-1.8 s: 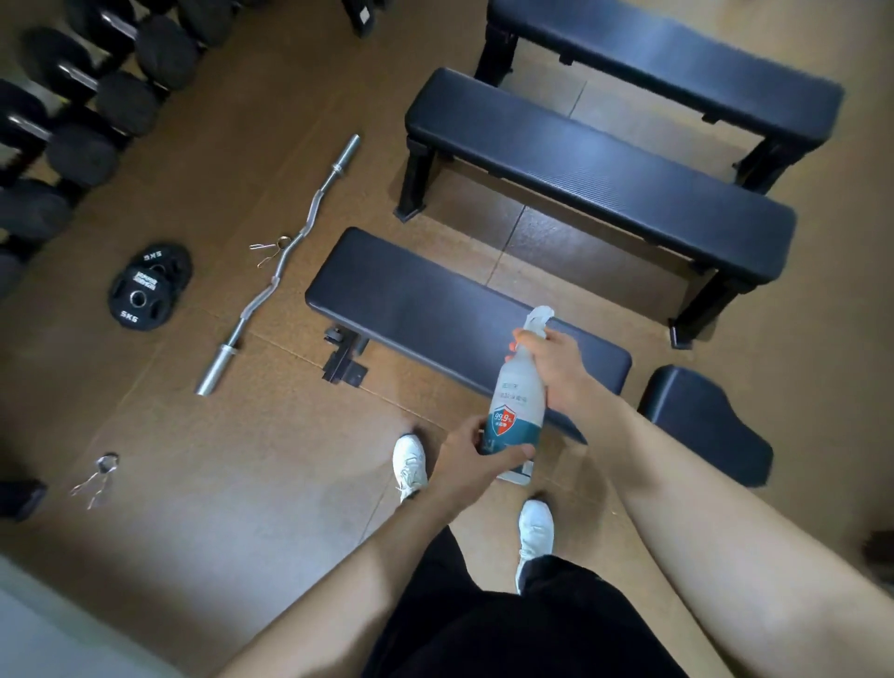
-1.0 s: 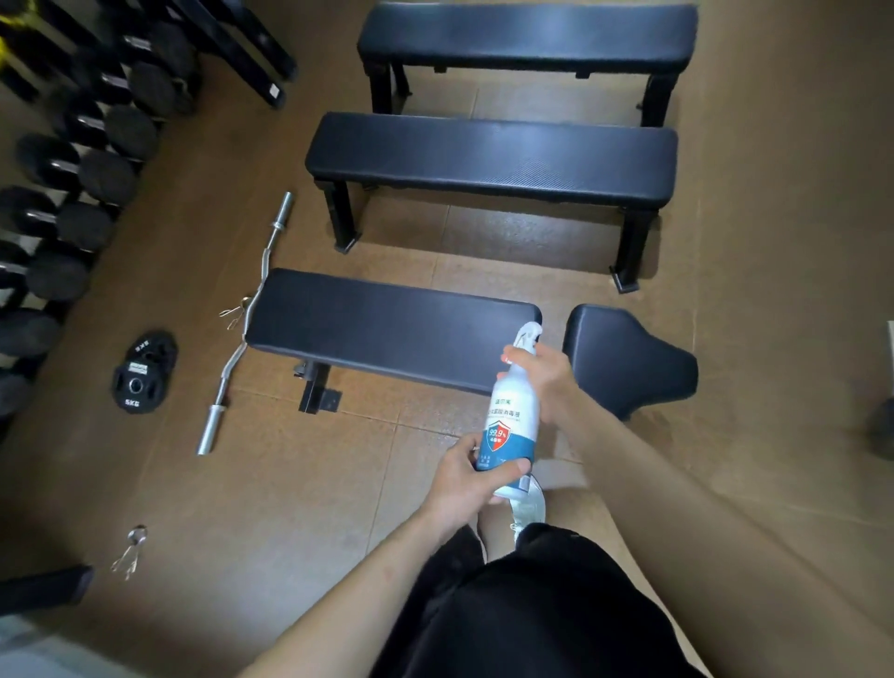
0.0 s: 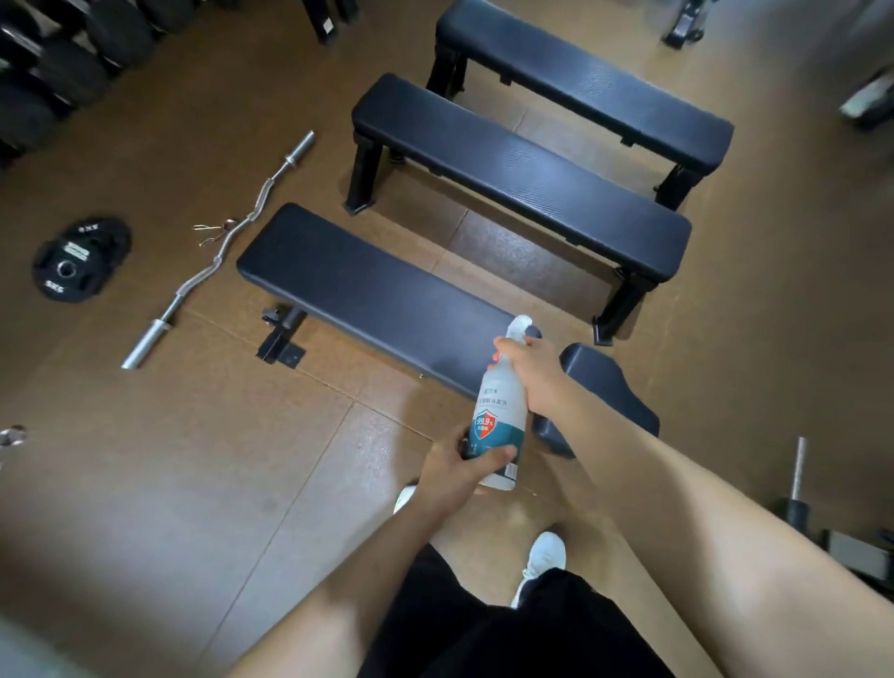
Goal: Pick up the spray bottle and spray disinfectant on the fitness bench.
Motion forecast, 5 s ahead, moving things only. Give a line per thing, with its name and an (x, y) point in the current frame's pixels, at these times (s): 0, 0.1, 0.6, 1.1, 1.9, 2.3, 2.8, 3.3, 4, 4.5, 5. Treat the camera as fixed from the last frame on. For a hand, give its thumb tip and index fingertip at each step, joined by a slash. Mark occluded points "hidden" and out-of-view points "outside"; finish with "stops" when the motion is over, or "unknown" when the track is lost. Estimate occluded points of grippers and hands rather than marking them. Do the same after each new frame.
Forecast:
white and blue spray bottle: (501, 404) (530, 418) (742, 526) (791, 539) (813, 335) (845, 236) (852, 193) (808, 153) (663, 97) (623, 70) (570, 35)
left hand: (515, 448)/(495, 434) (542, 461)/(520, 444) (778, 586)/(738, 560) (842, 604)/(789, 573) (847, 369)/(801, 358) (891, 253)/(841, 254) outside/(855, 209) (845, 171)/(809, 173) (706, 113)/(665, 126) (668, 79)/(631, 102) (614, 38)/(582, 62)
right hand: (492, 344)/(499, 351) (520, 359)/(526, 364) (723, 459)/(722, 464) (764, 470)/(772, 478) (795, 284)/(792, 290) (820, 197)/(827, 204) (822, 163)/(819, 170) (778, 119)/(781, 127) (630, 66)/(632, 75) (585, 44)/(585, 49) (530, 9)/(531, 16)

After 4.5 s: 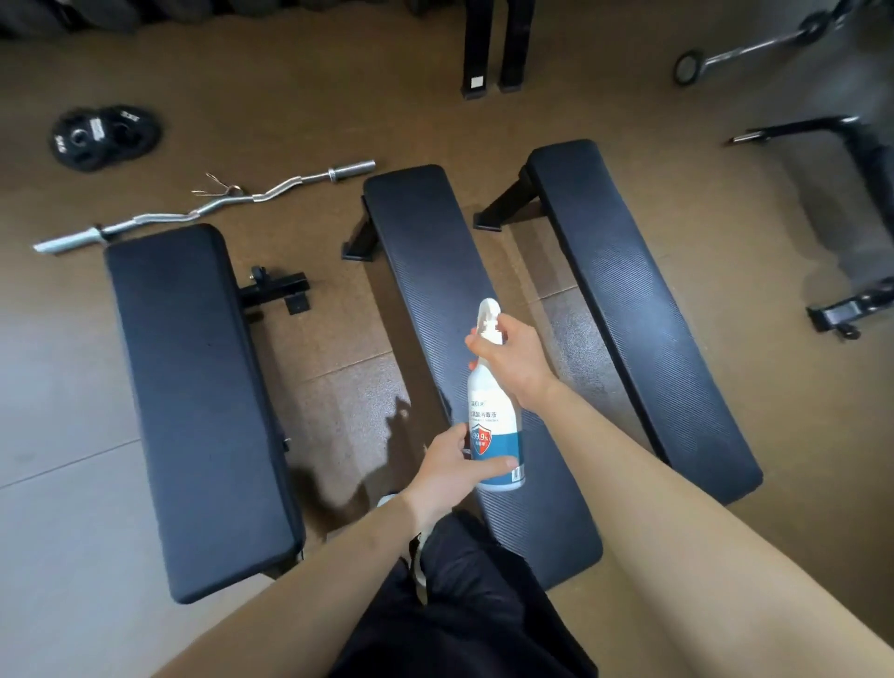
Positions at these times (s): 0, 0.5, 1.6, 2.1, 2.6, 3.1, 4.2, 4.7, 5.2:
white and blue spray bottle: (493, 398) (481, 303) (397, 167) (400, 185) (440, 239) (487, 313) (511, 489) (549, 544) (649, 667)
left hand: (517, 464)/(494, 433) (509, 354)/(483, 340) (408, 194)/(403, 206) (416, 216)/(409, 222) (454, 281)/(445, 274) (504, 363)/(487, 352) (531, 566)/(508, 530) (574, 627)/(541, 573) outside
right hand: (467, 334)/(476, 335) (456, 242)/(463, 248) (378, 121)/(388, 127) (375, 139)/(386, 145) (418, 186)/(427, 192) (465, 255)/(473, 260) (494, 419)/(505, 425) (533, 471)/(541, 476) (609, 599)/(612, 586)

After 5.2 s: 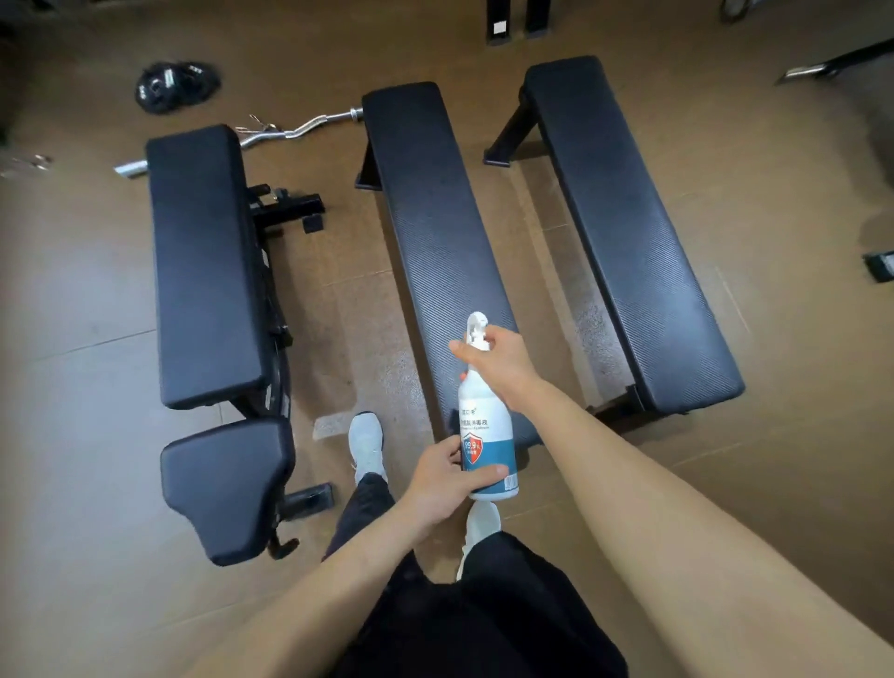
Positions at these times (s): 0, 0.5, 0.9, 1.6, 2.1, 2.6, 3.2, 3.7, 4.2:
white and blue spray bottle: (485, 410) (497, 449) (469, 469) (422, 471) (453, 484) (602, 526) (781, 448) (814, 362) (883, 333)
left hand: (505, 471)/(489, 448) (502, 501)/(497, 489) (487, 410)/(459, 398) (422, 422)/(406, 407) (449, 439)/(437, 433) (583, 478)/(572, 475) (778, 407)/(759, 394) (798, 327)/(775, 321) (856, 295)/(823, 298)
right hand: (452, 344)/(466, 346) (490, 478)/(493, 444) (449, 506)/(466, 450) (395, 494)/(417, 455) (430, 500)/(446, 467) (596, 542)/(593, 513) (784, 456)/(781, 443) (820, 370)/(815, 358) outside

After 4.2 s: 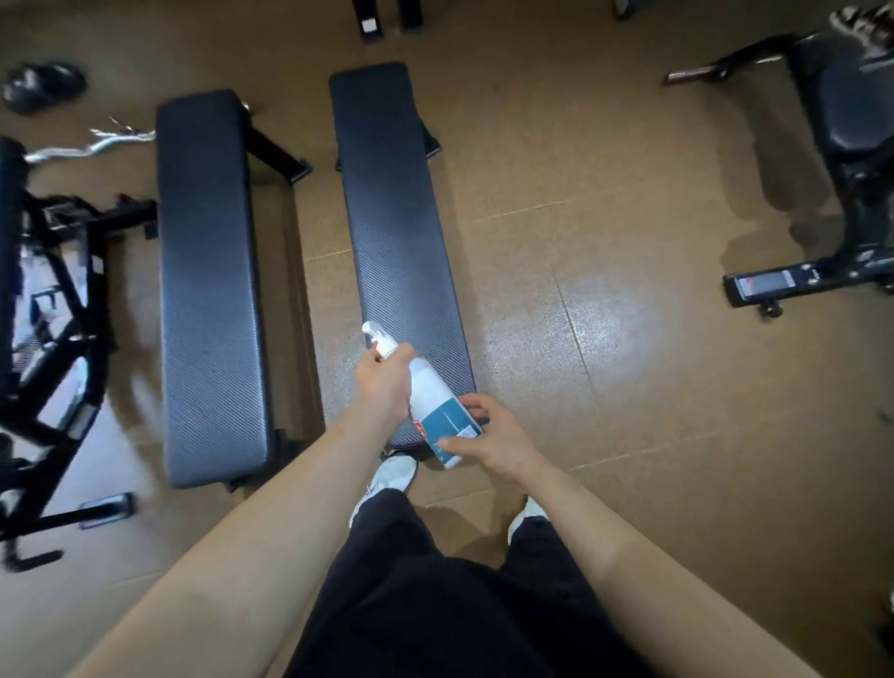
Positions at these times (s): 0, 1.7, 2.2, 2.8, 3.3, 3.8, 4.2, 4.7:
white and blue spray bottle: (426, 397) (417, 234) (401, 188) (390, 98) (400, 26) (372, 12) (341, 30) (346, 26)
left hand: (413, 353)/(399, 353) (389, 227)/(386, 244) (374, 174)/(373, 192) (372, 91)/(366, 101) (377, 21)/(372, 34) (353, 16)/(351, 24) (323, 35)/(324, 51) (330, 32)/(327, 41)
right hand: (439, 444)/(455, 405) (438, 227)/(438, 220) (420, 180)/(420, 174) (410, 94)/(412, 84) (415, 11)/(418, 16) outside (349, 5)/(351, 8) (356, 6)/(359, 10)

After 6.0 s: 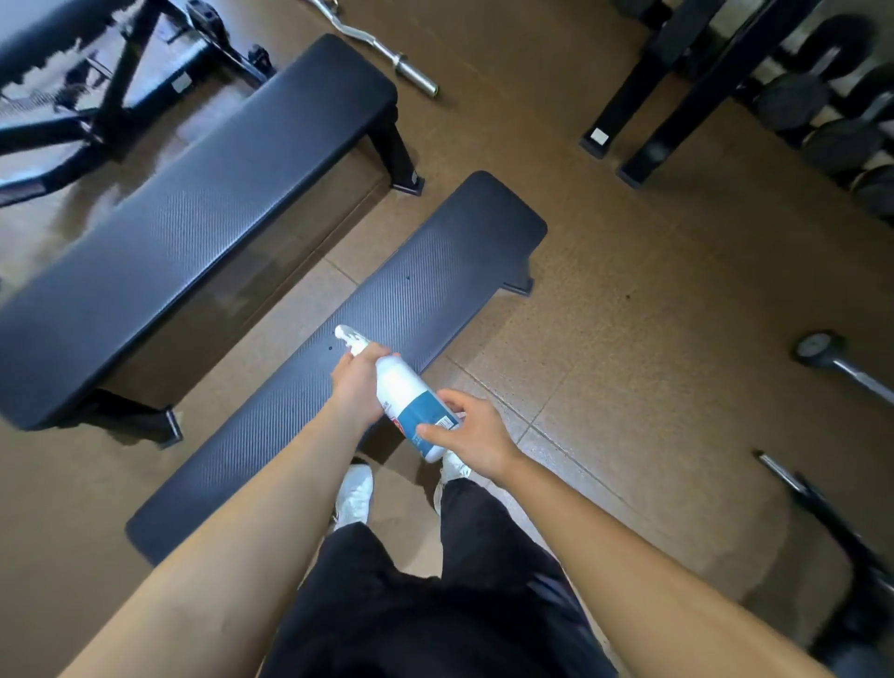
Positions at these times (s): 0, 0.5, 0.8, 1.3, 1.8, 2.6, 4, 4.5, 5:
white and blue spray bottle: (404, 394) (296, 499) (253, 559) outside outside outside outside outside outside
left hand: (391, 351)/(383, 352) (288, 451)/(279, 449) (250, 510)/(233, 507) (191, 627)/(182, 620) (138, 660)/(131, 629) outside outside outside outside
right hand: (418, 425)/(428, 399) (296, 549)/(322, 507) (243, 621)/(284, 555) outside outside outside outside outside (32, 639)/(27, 648)

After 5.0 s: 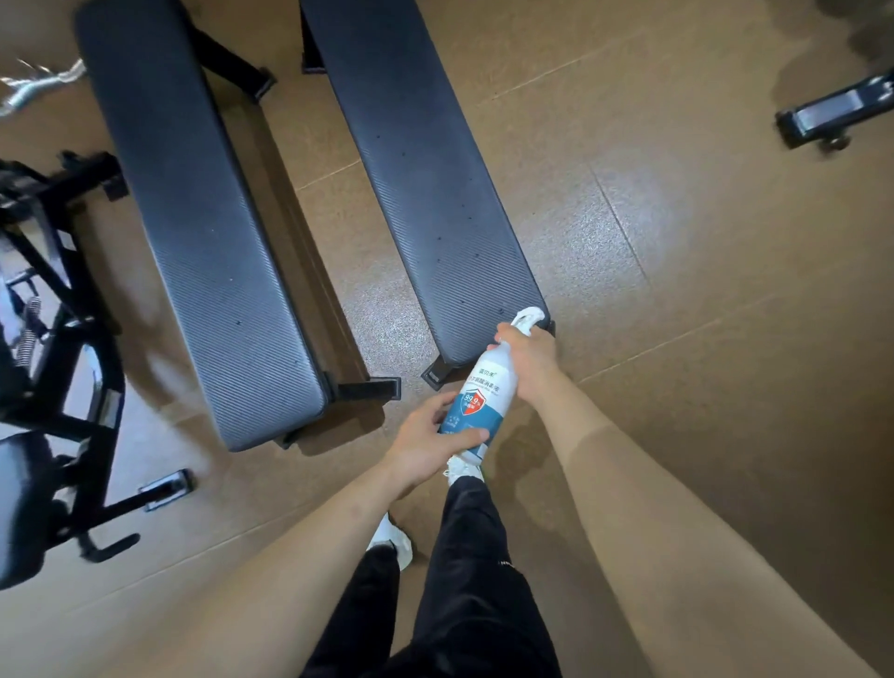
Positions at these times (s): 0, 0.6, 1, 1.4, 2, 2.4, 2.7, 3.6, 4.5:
white and blue spray bottle: (489, 387) (482, 371) (460, 376) (340, 450) (64, 542) (34, 457) (2, 366) outside outside
left hand: (486, 435)/(468, 395) (485, 415)/(464, 389) (451, 428)/(436, 393) (314, 513)/(314, 463) (40, 620)/(40, 579) (2, 521)/(0, 491) outside outside outside
right hand: (495, 331)/(500, 336) (483, 319)/(488, 320) (472, 319)/(475, 322) (362, 382)/(363, 389) (39, 469)/(75, 452) (34, 379)/(49, 380) (0, 282)/(25, 286) outside outside

